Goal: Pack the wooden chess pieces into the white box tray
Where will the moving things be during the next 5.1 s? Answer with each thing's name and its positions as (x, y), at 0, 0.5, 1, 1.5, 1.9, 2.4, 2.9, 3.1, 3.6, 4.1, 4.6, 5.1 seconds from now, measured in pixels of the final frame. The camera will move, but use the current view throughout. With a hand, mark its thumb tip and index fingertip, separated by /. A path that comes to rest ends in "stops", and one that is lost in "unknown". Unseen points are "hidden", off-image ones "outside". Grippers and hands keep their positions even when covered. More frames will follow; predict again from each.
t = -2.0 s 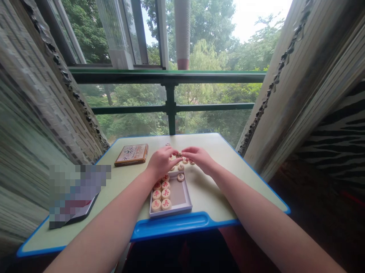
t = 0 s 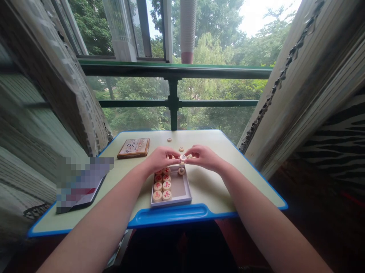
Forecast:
round wooden chess piece with dark character: (182, 158) (182, 158) (182, 160) (179, 171) (176, 176) (179, 181) (181, 178) stops
left hand: (182, 161)/(183, 157) (182, 163)/(183, 156) (181, 169)/(182, 160) (177, 170)/(179, 165) (178, 160)/(179, 158) (179, 160)/(179, 160) (180, 160)/(179, 162) (180, 158)/(178, 162) (175, 152)/(173, 157) (166, 154)/(168, 151) (169, 157)/(169, 155) (167, 157)/(170, 157)
right hand: (184, 161)/(184, 158) (185, 160)/(185, 157) (183, 166)/(183, 160) (181, 176)/(180, 173) (178, 180)/(174, 177) (179, 184)/(178, 179) (181, 181)/(180, 178) (181, 180)/(180, 177) (182, 181)/(184, 178) (188, 156)/(185, 155) (185, 159)/(183, 159) (186, 156)/(182, 156)

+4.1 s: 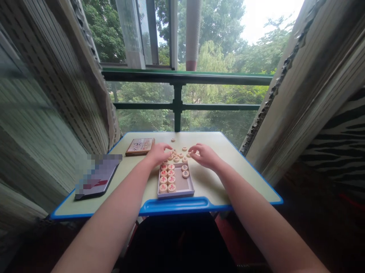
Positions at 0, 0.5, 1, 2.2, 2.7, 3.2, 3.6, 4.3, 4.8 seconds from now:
round wooden chess piece with dark character: hidden (186, 158) (186, 157) (182, 152) (183, 149) (184, 148) (185, 150) (185, 152) (184, 158)
left hand: (171, 152)/(173, 149) (173, 155)/(173, 153) (171, 155)/(174, 155) (181, 150)/(180, 143) (186, 150)/(184, 145) (185, 148)/(184, 146) (186, 151)/(183, 148) (186, 154)/(185, 150) (185, 158)/(184, 156)

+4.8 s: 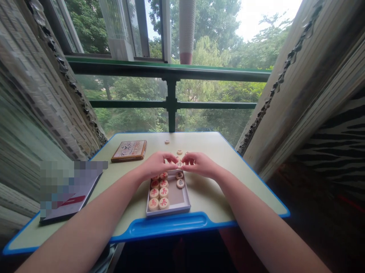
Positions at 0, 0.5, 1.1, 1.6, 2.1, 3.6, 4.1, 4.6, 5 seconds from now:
round wooden chess piece with dark character: (179, 164) (179, 172) stops
round wooden chess piece with dark character: hidden hidden hidden hidden hidden (186, 158) (186, 158) (186, 159) (183, 171)
left hand: (180, 166)/(179, 163) (181, 174)/(180, 171) (181, 176)/(182, 175) (179, 176)/(183, 174) (180, 176)/(181, 175) (162, 149)/(167, 151) (166, 151)/(169, 152) (167, 154)/(171, 154) (173, 158)/(175, 157)
right hand: (182, 167)/(182, 165) (181, 176)/(183, 171) (181, 175)/(181, 171) (183, 171)/(183, 171) (181, 175)/(181, 173) (188, 158)/(185, 155) (186, 159)/(183, 157) (186, 161)/(186, 157) (185, 177)/(184, 169)

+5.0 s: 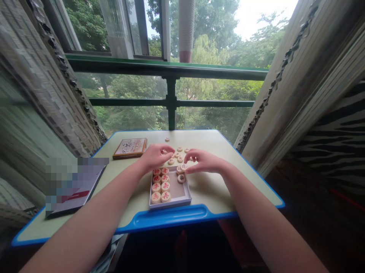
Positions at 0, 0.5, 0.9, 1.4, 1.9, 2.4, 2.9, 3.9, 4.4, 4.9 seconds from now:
round wooden chess piece with dark character: (184, 167) (182, 175) stops
left hand: (174, 154)/(176, 154) (180, 177)/(177, 172) (179, 178)/(174, 173) (179, 177)/(176, 172) (178, 174)/(175, 171) (179, 169)/(172, 168) (160, 151)/(166, 148) (166, 154)/(165, 154) (164, 161)/(166, 159) (161, 158)/(165, 154)
right hand: (186, 172)/(185, 165) (183, 181)/(184, 173) (182, 181)/(182, 173) (182, 179)/(185, 174) (185, 164)/(188, 164) (189, 153)/(191, 156) (193, 155)/(191, 151) (190, 156)/(186, 153) (189, 154)/(185, 153) (190, 158)/(185, 155)

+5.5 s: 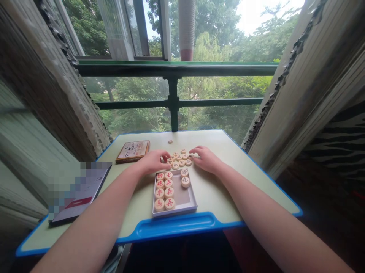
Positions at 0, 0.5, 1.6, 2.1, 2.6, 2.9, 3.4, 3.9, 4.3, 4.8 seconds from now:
round wooden chess piece with dark character: (169, 163) (172, 164) (180, 157) (183, 154) (185, 163) (187, 184) (187, 185) (187, 194) stops
left hand: (171, 166)/(170, 160) (171, 167)/(172, 163) (183, 163)/(180, 157) (182, 160)/(182, 155) (185, 171)/(186, 161) (186, 198)/(186, 185) (182, 196)/(181, 188) (188, 210)/(186, 195) (190, 215)/(186, 196) (190, 215)/(187, 193)
right hand: (193, 157)/(189, 154) (195, 157)/(189, 157) (183, 161)/(182, 156) (184, 158)/(183, 153) (189, 166)/(187, 162) (193, 189)/(190, 183) (193, 190)/(190, 185) (190, 194)/(186, 190) (192, 194)/(187, 193) (191, 193)/(187, 193)

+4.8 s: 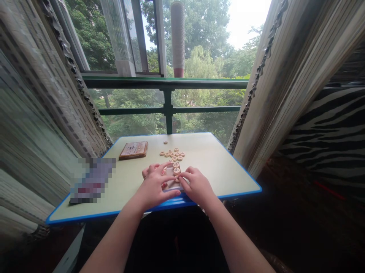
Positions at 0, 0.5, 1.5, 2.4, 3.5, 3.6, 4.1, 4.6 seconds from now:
round wooden chess piece: hidden hidden hidden hidden (178, 154) (178, 155) (179, 147) (178, 145)
left hand: (178, 192)/(177, 178) (176, 183)/(175, 170) (177, 184)/(176, 169) (165, 136)/(167, 143) (168, 148)/(170, 150) (167, 148)/(168, 149) (173, 148)/(174, 146) (179, 146)/(178, 145)
right hand: (180, 177)/(177, 179) (181, 175)/(177, 171) (182, 174)/(178, 170) (184, 145)/(182, 144) (180, 154)/(178, 153) (178, 154)/(178, 153) (179, 148)/(180, 147) (179, 142)/(179, 146)

